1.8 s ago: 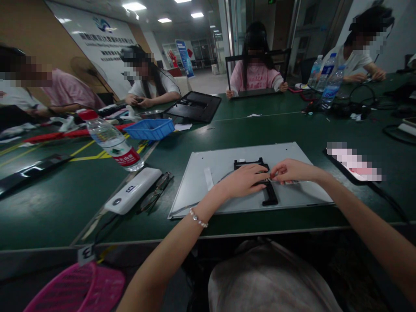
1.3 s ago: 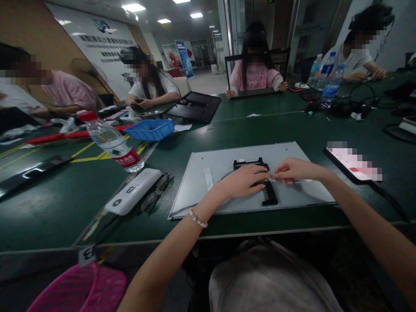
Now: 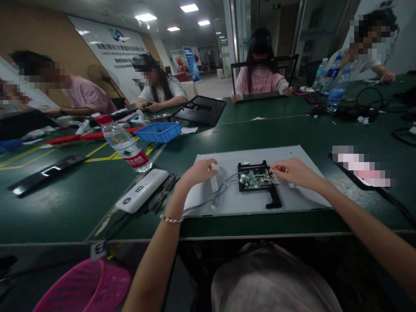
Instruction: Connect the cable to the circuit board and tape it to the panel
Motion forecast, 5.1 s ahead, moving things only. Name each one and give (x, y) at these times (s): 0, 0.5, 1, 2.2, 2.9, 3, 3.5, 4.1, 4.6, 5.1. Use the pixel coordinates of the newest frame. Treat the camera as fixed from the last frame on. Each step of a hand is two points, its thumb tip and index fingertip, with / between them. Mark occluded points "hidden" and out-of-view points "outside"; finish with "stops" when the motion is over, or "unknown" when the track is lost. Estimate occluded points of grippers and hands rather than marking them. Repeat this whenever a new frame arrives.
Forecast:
long white tape strip: (214, 181) (220, 182) (226, 190) (226, 189) (223, 188) (224, 188) (225, 189) (226, 191) (222, 187) (210, 194)
grey wire cable: (218, 192) (218, 192) (230, 180) (229, 181) (229, 181) (229, 180) (229, 180) (229, 180) (218, 190) (218, 190)
left hand: (216, 170)/(218, 165) (217, 170)/(218, 171) (223, 190)/(228, 185) (221, 194)/(224, 185) (220, 197)/(224, 185) (221, 197)/(224, 185) (223, 196)/(223, 184) (225, 196)/(222, 184) (223, 192)/(220, 179) (214, 188)/(218, 185)
right hand: (273, 171)/(271, 175) (274, 171)/(271, 174) (274, 172)/(272, 176) (240, 211)/(231, 203) (229, 210)/(223, 202) (229, 211)/(223, 204) (231, 214)/(224, 202) (238, 221)/(229, 210) stops

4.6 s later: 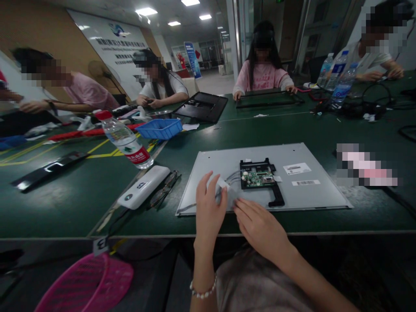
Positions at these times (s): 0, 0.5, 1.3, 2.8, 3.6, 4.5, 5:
long white tape strip: (224, 185) (212, 191) (210, 185) stops
small white tape piece: (278, 179) (278, 179) (277, 179) hidden hidden (288, 167) hidden
small white tape piece: hidden hidden hidden (253, 158) hidden (273, 155) (271, 158)
left hand: (225, 189)/(222, 177) (216, 185)/(220, 183) (216, 188)/(214, 181) (265, 195)/(266, 178) (262, 193)/(264, 175) (265, 194)/(266, 176) (265, 195)/(267, 177)
right hand: (240, 220)/(231, 208) (240, 220)/(231, 209) (281, 191)/(273, 182) (252, 162)/(248, 159) (254, 153)/(251, 156) (282, 155)/(275, 152) (276, 161)/(268, 156)

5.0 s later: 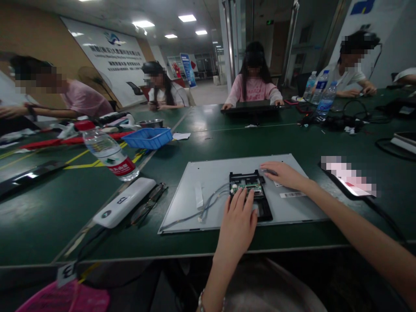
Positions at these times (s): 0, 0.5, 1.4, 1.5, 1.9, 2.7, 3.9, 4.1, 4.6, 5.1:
small white tape piece: (262, 171) hidden hidden hidden hidden hidden (249, 173) (246, 173) stops
left hand: (254, 211)/(256, 192) (254, 213)/(256, 193) (261, 216)/(258, 195) unknown
right hand: (267, 175)/(259, 169) (267, 175)/(258, 169) (267, 177)/(257, 169) (267, 176)/(258, 169) (267, 176)/(257, 170) (267, 177)/(257, 170) (257, 172)/(253, 173) (255, 173)/(251, 174) (254, 175)/(251, 178) (253, 176)/(250, 178)

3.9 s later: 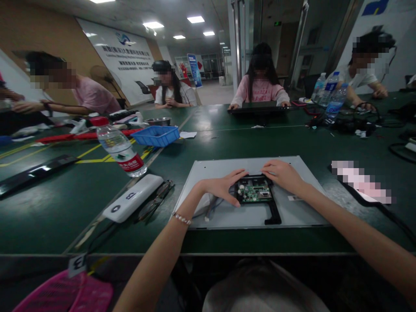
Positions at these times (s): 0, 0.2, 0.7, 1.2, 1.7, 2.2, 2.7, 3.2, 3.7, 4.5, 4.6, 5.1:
small white tape piece: hidden hidden hidden (300, 180) (300, 180) (300, 180) (300, 180) (300, 180) (300, 180) (300, 180) (298, 181) (286, 183)
right hand: (264, 173)/(260, 174) (262, 173)/(259, 174) (262, 175)/(258, 178) (260, 176)/(257, 178) (259, 176)/(255, 177) (260, 175)/(254, 177) (258, 176)/(255, 177) (260, 175)/(254, 177) (261, 175)/(255, 176) (263, 175)/(257, 174) (266, 173)/(260, 172) (290, 183)/(284, 177)

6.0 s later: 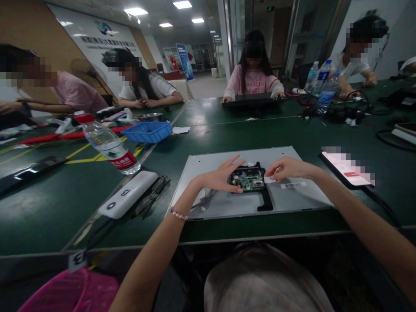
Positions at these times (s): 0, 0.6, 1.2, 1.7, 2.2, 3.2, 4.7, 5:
long white tape strip: (202, 193) (202, 193) (202, 193) (202, 193) (198, 189) (205, 194) (209, 196) (211, 198)
left hand: (242, 194)/(247, 161) (260, 193)/(270, 185) (258, 194)/(271, 183) (214, 169)/(217, 161) (203, 178)/(204, 177) (206, 197)/(211, 186) (214, 198)/(211, 184) (216, 199)/(212, 186)
right hand: (272, 179)/(266, 178) (271, 182)/(267, 177) (274, 185)/(271, 185) (272, 179)/(267, 180) (267, 177)/(265, 181) (225, 210)/(212, 198) (227, 217)/(216, 205) (230, 219)/(219, 207)

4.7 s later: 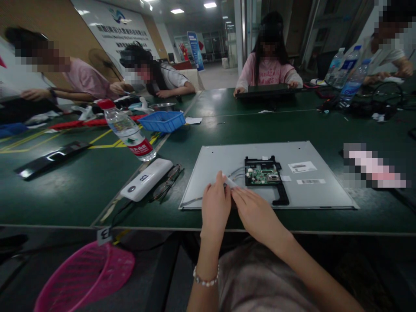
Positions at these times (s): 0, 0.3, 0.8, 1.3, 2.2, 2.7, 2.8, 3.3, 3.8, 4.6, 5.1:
long white tape strip: (229, 182) (231, 184) (229, 180) (232, 180) (223, 163) (222, 163) (222, 162) (223, 164) hidden hidden hidden
small white tape piece: (285, 178) (285, 178) (285, 178) (285, 178) (294, 166) stops
small white tape piece: (265, 158) (265, 158) (265, 158) (265, 158) (265, 158) (265, 157) (266, 156) (281, 153) hidden hidden hidden
left hand: (227, 187)/(225, 173) (230, 188)/(226, 174) (232, 186)/(227, 171) (240, 194)/(243, 182) (221, 173)/(224, 174) (224, 175)/(225, 173) (224, 176)/(226, 173) (222, 174)/(226, 167) (248, 181)/(253, 143) (251, 185)/(258, 148) (250, 187)/(257, 150)
right hand: (241, 206)/(230, 194) (245, 208)/(233, 195) (261, 204)/(246, 194) (300, 180)/(292, 174) (298, 166)/(298, 166) (268, 159)/(265, 156) (265, 158)/(263, 159) (285, 155)/(277, 155) (281, 177)/(269, 147) (279, 183)/(266, 151) (282, 165)/(274, 145)

